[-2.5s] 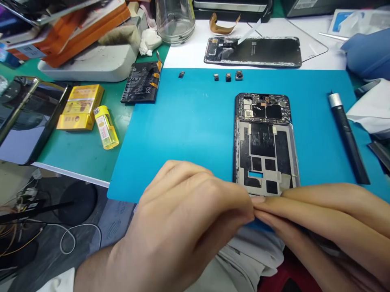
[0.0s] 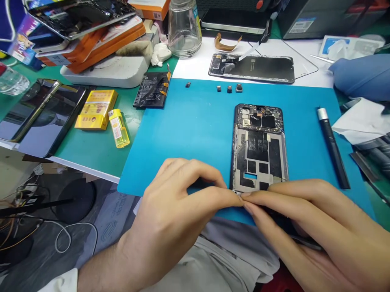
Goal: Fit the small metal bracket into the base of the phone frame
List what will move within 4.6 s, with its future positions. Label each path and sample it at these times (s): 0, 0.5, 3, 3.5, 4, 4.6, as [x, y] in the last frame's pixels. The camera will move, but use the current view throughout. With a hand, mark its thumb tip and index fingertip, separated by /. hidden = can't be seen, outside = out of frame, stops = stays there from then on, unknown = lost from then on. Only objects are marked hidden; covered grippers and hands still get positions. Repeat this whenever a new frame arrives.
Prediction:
left hand: [223, 188]/[239, 198] [243, 197]/[234, 188] [241, 195]/[244, 189] [235, 192]/[238, 199] [229, 185]/[230, 189] [224, 199]/[230, 193]

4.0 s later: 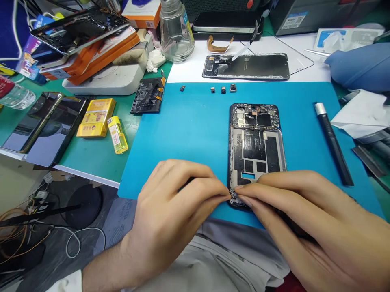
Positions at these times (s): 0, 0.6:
left hand: [225, 186]/[227, 190] [221, 200]/[227, 193]

